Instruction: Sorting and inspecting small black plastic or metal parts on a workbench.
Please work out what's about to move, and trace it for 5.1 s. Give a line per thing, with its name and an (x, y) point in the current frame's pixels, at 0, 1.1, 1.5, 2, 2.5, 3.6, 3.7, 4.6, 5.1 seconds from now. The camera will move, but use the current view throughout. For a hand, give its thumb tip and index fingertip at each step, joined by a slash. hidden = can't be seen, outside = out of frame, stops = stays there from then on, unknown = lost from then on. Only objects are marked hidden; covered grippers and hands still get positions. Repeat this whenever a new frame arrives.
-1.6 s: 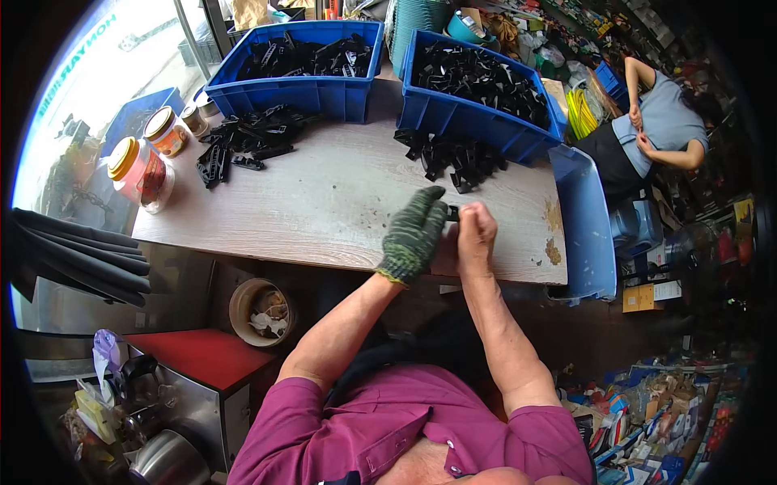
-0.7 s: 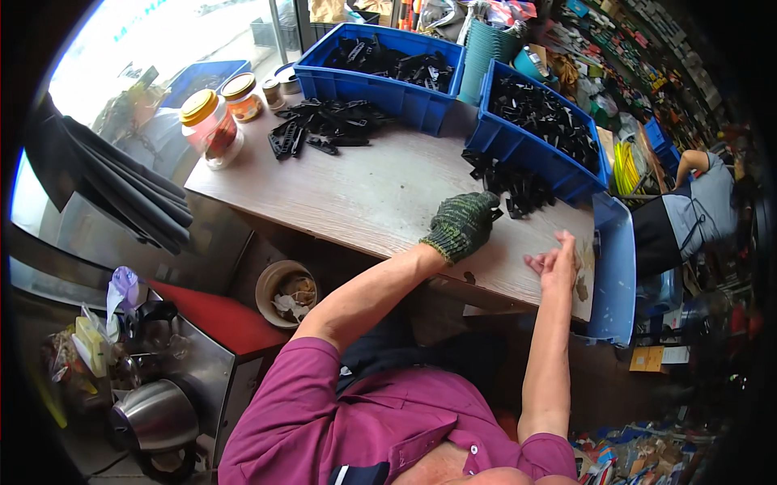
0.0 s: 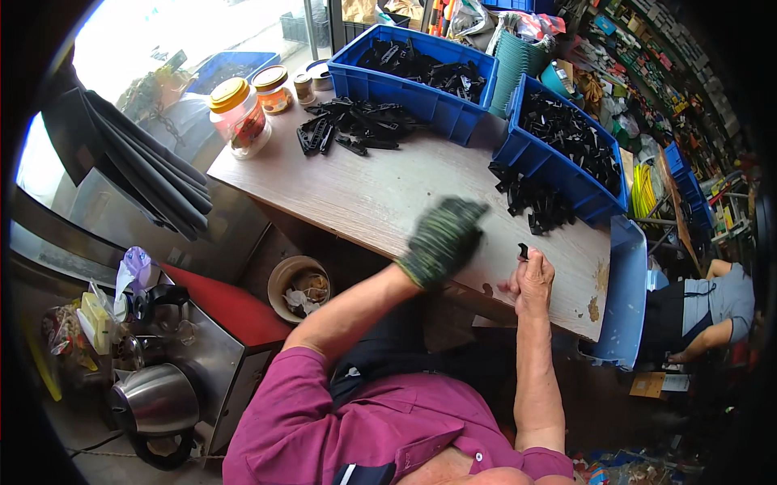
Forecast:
long black plastic part: hidden (510, 259) (521, 260) (570, 251) hidden hidden hidden hidden hidden
long black plastic part: hidden (430, 159) (430, 159) (449, 151) (456, 176) (452, 189) (452, 189) (500, 240) (518, 254)
small black clip: hidden hidden hidden hidden (535, 225) (520, 249) (522, 249) (531, 247) (524, 254)
left hand: (477, 231)/(484, 206) (497, 253)/(502, 247) (514, 253)/(519, 242) (462, 162)/(450, 147) (449, 185)/(449, 177) (517, 235)/(510, 238) (516, 234)/(509, 238) (489, 239)/(492, 229) (510, 249)/(513, 235)
right hand: (532, 245)/(521, 258) (535, 250)/(523, 264) (534, 253)/(528, 270) (587, 254)/(573, 266) (549, 227)/(550, 238) (508, 240)/(508, 248) (508, 240)/(508, 248) (544, 243)/(527, 249) (536, 251)/(524, 257)

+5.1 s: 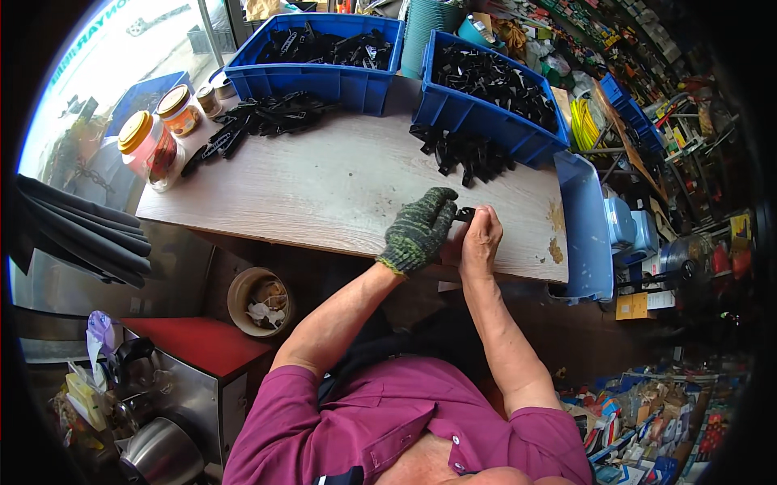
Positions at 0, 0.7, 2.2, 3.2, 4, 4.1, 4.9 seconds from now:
long black plastic part: (463, 215) (542, 196) hidden hidden hidden hidden hidden
long black plastic part: hidden hidden (364, 157) (389, 180) (457, 213) (458, 213) hidden
left hand: (452, 211)/(453, 196) (314, 132)/(313, 115) (428, 206)/(431, 188) (383, 189)/(385, 180) (445, 208)/(444, 190) (446, 210)/(445, 192) (314, 150)/(304, 146)
right hand: (482, 207)/(470, 216) (555, 200)/(543, 211) (442, 201)/(437, 217) (461, 193)/(451, 209) (467, 205)/(460, 220) (467, 204)/(461, 220) (534, 187)/(532, 194)

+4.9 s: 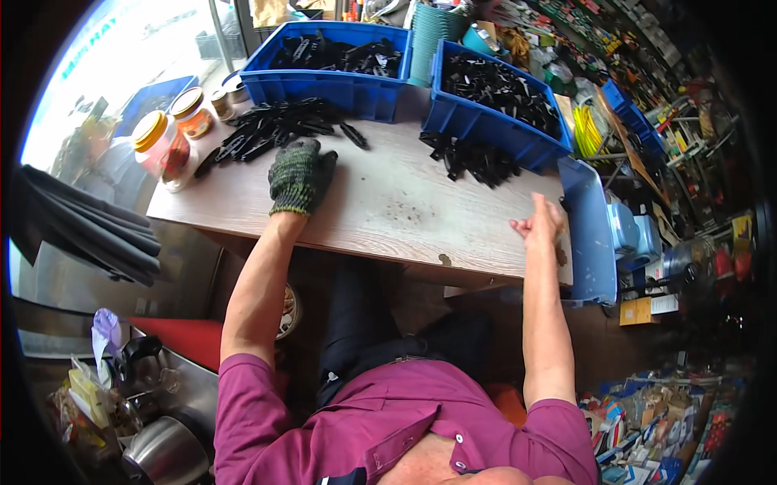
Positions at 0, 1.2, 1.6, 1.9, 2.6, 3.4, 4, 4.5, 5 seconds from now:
long black plastic part: (297, 145) (297, 145) (297, 145) (393, 183) (460, 220) (541, 203) hidden hidden hidden
long black plastic part: (353, 135) (353, 135) (353, 135) (353, 135) (353, 135) (359, 136) (363, 137) (386, 153) (393, 160)
left hand: (326, 156)/(316, 152) (449, 220)/(457, 198) (444, 203)/(440, 194) (393, 184)/(379, 174) (447, 226)/(446, 212) (367, 150)/(356, 142) (360, 138)/(350, 143) (386, 151)/(376, 149) (377, 163)/(382, 147)
right hand: (538, 192)/(537, 200) (461, 208)/(456, 210) (455, 208)/(448, 213) (466, 201)/(460, 213) (484, 203)/(472, 219) (561, 199)/(548, 205) (500, 174)/(501, 183) (504, 183)/(502, 189) (497, 195)/(500, 196)

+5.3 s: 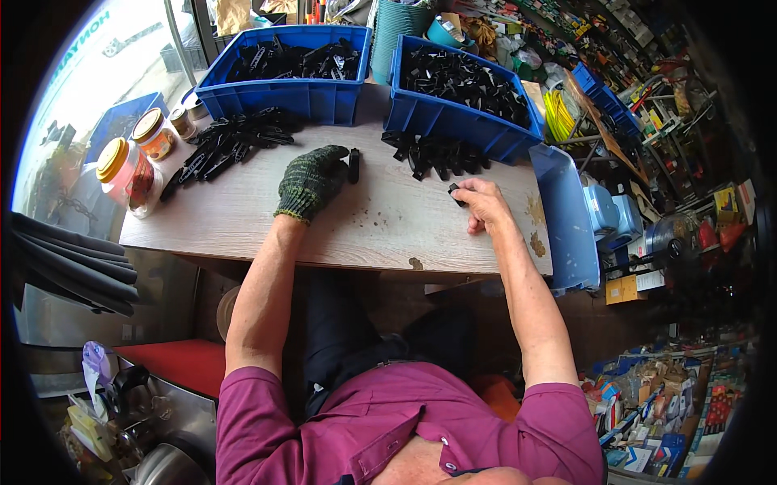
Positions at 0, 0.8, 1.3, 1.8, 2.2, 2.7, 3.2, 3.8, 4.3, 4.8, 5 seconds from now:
long black plastic part: (353, 166) (353, 166) (353, 166) (353, 166) (353, 166) (353, 166) (353, 166) (364, 169) (422, 217) (434, 217) (447, 211)
small black clip: (456, 193) (457, 194) (460, 196) (427, 209) (418, 208) (429, 218) (420, 210) (433, 211) (442, 209) hidden hidden
left hand: (340, 167)/(342, 152) (339, 166)/(342, 151) (343, 163)/(344, 149) (419, 208)/(417, 195) (411, 196)/(413, 193) (386, 205)/(389, 183) (415, 206)/(415, 199) (355, 170)/(355, 162) (407, 220)/(406, 208) (426, 216)/(422, 201) (441, 215)/(434, 198)
right hand: (455, 190)/(458, 188) (464, 183)/(468, 189) (467, 186)/(470, 191) (435, 200)/(437, 208) (426, 204)/(419, 209) (436, 195)/(431, 211) (427, 204)/(419, 205) (445, 198)/(441, 219) (457, 199)/(445, 211) (448, 205)/(441, 219) (455, 205)/(452, 221)

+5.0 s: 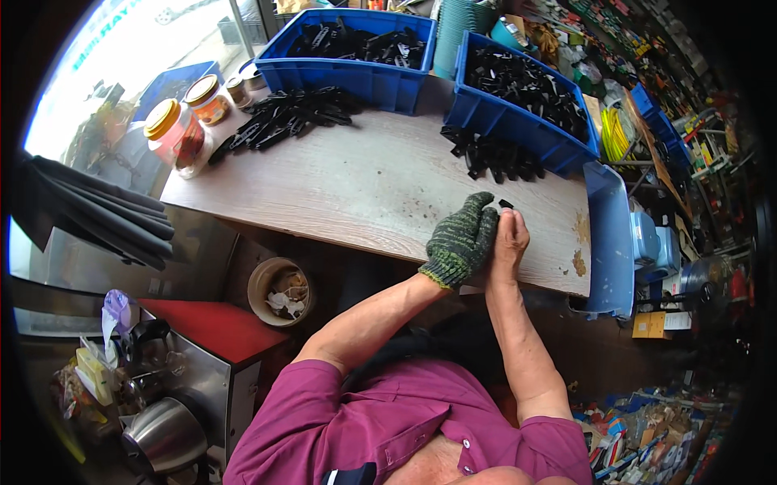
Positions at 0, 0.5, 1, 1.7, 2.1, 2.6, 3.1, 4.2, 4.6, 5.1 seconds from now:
long black plastic part: (497, 215) (558, 213) hidden hidden hidden hidden hidden hidden hidden hidden
small black clip: (505, 204) (505, 204) (505, 209) (480, 205) (469, 221) (490, 211) (492, 218) (504, 225) hidden hidden
long black plastic part: hidden hidden (384, 142) (376, 150) (376, 150) (444, 190) (482, 222) (491, 225) hidden hidden
left hand: (490, 217)/(486, 199) (344, 131)/(351, 111) (382, 150)/(383, 139) (478, 224)/(474, 207) (462, 221)/(459, 199) (438, 196)/(436, 190) (475, 220)/(475, 212) (478, 218)/(476, 206) (477, 230)/(476, 211) (473, 238)/(473, 216)
right hand: (505, 210)/(500, 225) (576, 210)/(564, 218) (515, 201)/(525, 206) (479, 205)/(478, 216) (483, 202)/(482, 220) (505, 202)/(492, 218) (504, 211)/(491, 219) (509, 209)/(501, 226) (577, 196)/(574, 202) (531, 170)/(535, 176)

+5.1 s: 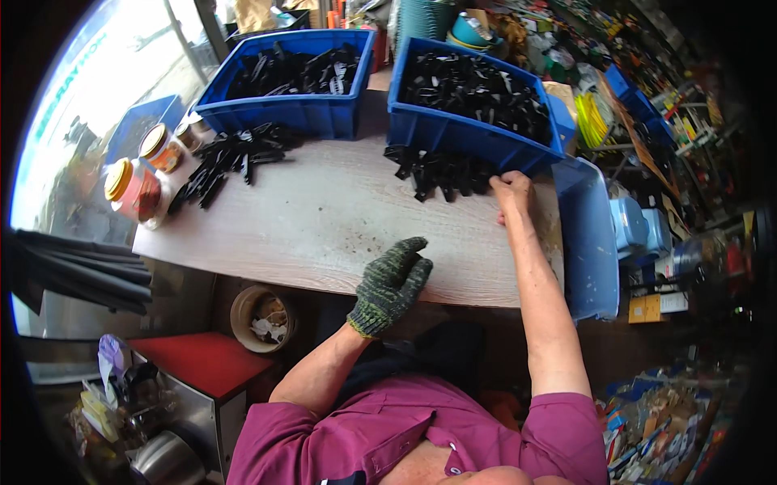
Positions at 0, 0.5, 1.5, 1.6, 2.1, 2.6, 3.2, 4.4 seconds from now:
small black clip: (494, 179) (463, 228) (435, 238) (436, 239) (436, 241) (434, 236) (462, 243) hidden
long black plastic part: hidden hidden hidden hidden (311, 176) (315, 176) (278, 178) (278, 178)
left hand: (426, 265)/(424, 242) (435, 249)/(435, 226) (295, 163)/(290, 142) (286, 160)/(284, 140) (318, 173)/(315, 159) (315, 177)/(319, 169) (437, 259)/(439, 244) (438, 239)/(438, 221)
right hand: (495, 179)/(500, 184) (471, 220)/(468, 235) (442, 225)/(435, 242) (443, 226)/(435, 242) (445, 231)/(436, 245) (449, 226)/(436, 240) (472, 230)/(456, 241) (462, 236)/(458, 257)

